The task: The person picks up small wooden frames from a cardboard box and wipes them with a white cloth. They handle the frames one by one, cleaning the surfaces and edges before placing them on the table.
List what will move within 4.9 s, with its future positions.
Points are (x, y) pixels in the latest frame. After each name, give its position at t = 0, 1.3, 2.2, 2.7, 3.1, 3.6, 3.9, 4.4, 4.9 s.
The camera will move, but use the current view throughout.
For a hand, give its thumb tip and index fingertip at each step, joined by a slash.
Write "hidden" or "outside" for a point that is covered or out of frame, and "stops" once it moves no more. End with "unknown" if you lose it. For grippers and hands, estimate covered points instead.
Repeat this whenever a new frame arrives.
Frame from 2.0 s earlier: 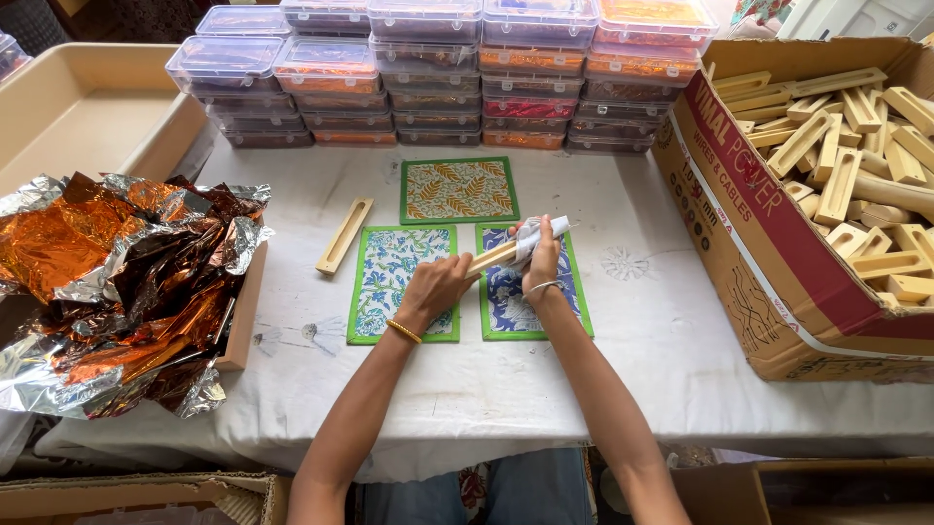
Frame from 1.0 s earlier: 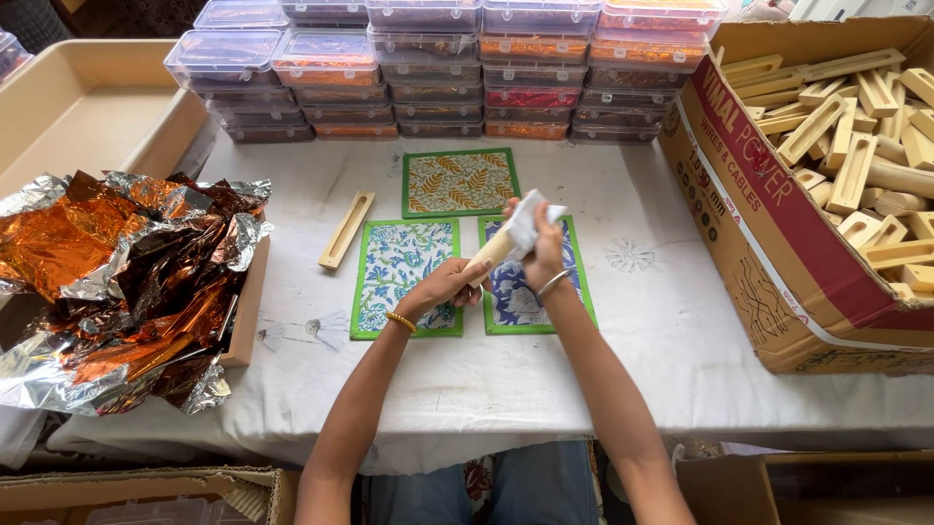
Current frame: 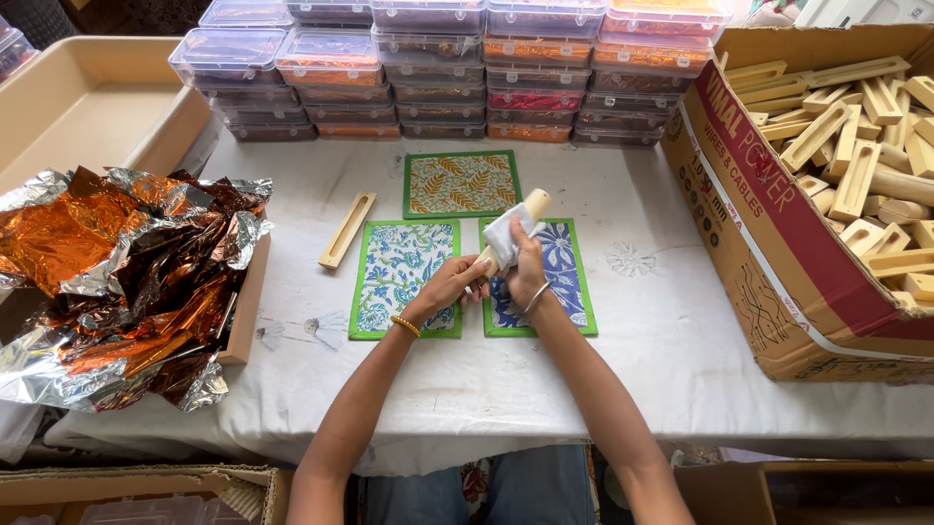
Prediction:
slotted wooden frame: (509, 235) (512, 234) (503, 226) (513, 238) (516, 253) (499, 212) (471, 237) (465, 254) (467, 256)
white cloth: (506, 233) (503, 236) (490, 243) (504, 236) (548, 226) (493, 247) (489, 251) (482, 249) (490, 254)
left hand: (486, 262)/(495, 275) (482, 264)/(486, 281) (478, 263)/(479, 282) (481, 267)/(483, 285) (483, 274)/(485, 291) (467, 251)/(450, 233) (453, 234)/(465, 210) (472, 262)/(445, 252) (471, 263)/(447, 255)
right hand: (519, 218)/(506, 221) (515, 217)/(504, 220) (493, 225)/(485, 221) (513, 221)/(505, 226) (557, 206)/(546, 207) (484, 235)/(482, 235) (468, 274)/(469, 262) (490, 251)/(488, 234) (477, 270)/(495, 244)

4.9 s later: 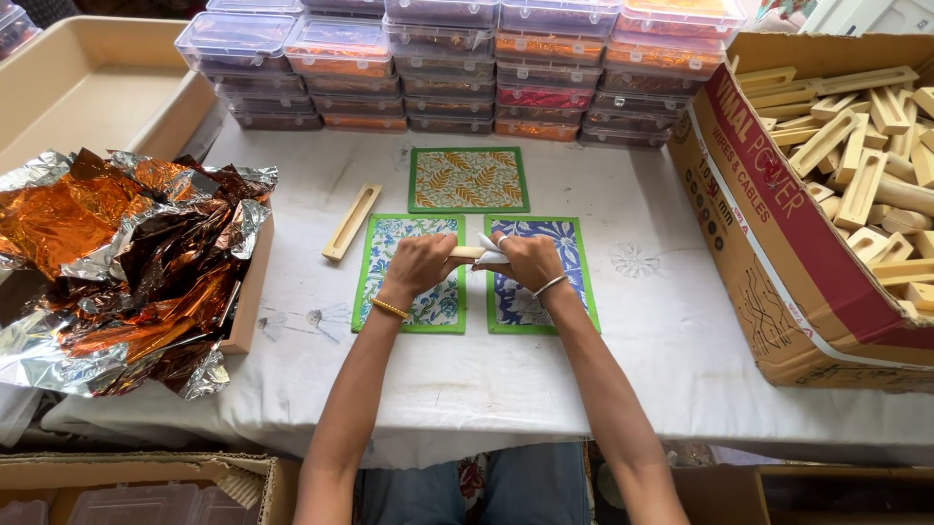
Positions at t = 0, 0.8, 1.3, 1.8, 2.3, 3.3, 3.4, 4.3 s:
white cloth: (490, 252) (501, 230) (510, 223) (514, 221) (510, 221) (492, 246) stops
left hand: (470, 260)/(446, 251) (470, 253)/(442, 256) (467, 249)/(456, 264) (472, 251)/(463, 273) (474, 250)/(460, 267) (469, 250)/(454, 237) (471, 265)/(456, 238) (468, 271)/(468, 239)
right hand: (476, 267)/(495, 242) (511, 217)/(508, 226) (517, 217)/(520, 208) (526, 217)/(523, 203) (521, 214)/(519, 203) (504, 251)/(497, 240) stops

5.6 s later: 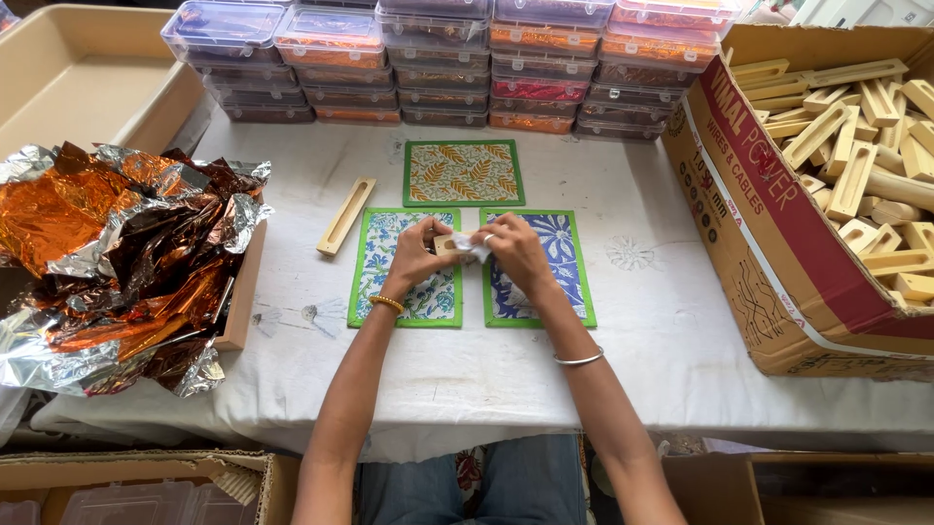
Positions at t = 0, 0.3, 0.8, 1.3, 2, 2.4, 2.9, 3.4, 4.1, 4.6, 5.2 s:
white cloth: (471, 244) (488, 237) (494, 217) (459, 243) (467, 248) (471, 246) (460, 254) (477, 245) (462, 248) stops
right hand: (486, 241)/(476, 239) (499, 236)/(493, 231) (501, 223)/(499, 214) (472, 259)/(454, 239) (482, 258)/(466, 239) (492, 239)/(477, 237) (469, 250)/(463, 245) (489, 239)/(484, 236) (472, 248)/(462, 238) stops

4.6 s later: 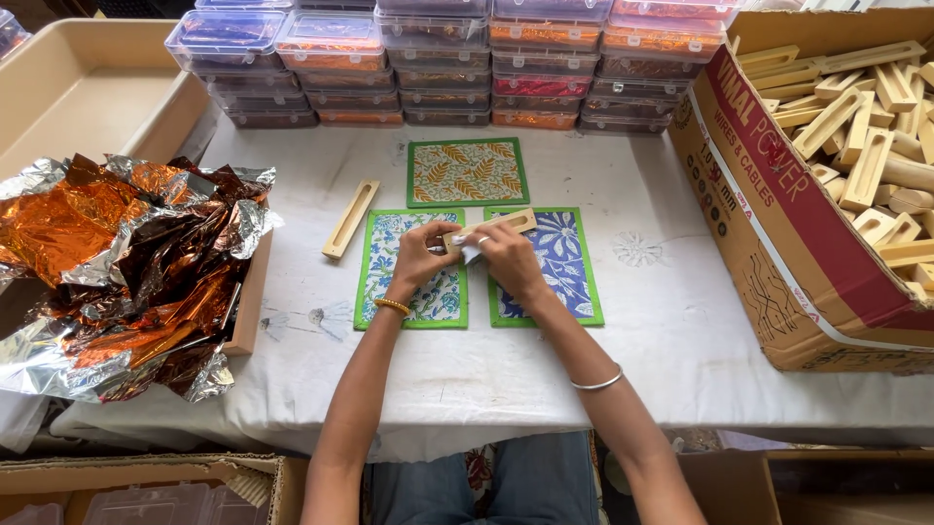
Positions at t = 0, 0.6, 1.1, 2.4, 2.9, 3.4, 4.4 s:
white cloth: (470, 244) (467, 250) (472, 245) (473, 245) (467, 245) (485, 237) (506, 217)
left hand: (461, 256)/(460, 228) (463, 257)/(461, 229) (463, 257)/(462, 229) (461, 259)/(460, 229) (463, 256)/(458, 226) (460, 253)/(455, 226) (463, 258)/(449, 212)
right hand: (480, 247)/(467, 238) (479, 250)/(467, 241) (478, 245)/(469, 239) (485, 246)/(473, 239) (478, 250)/(474, 243) (512, 244)/(479, 216) (530, 232)/(516, 198)

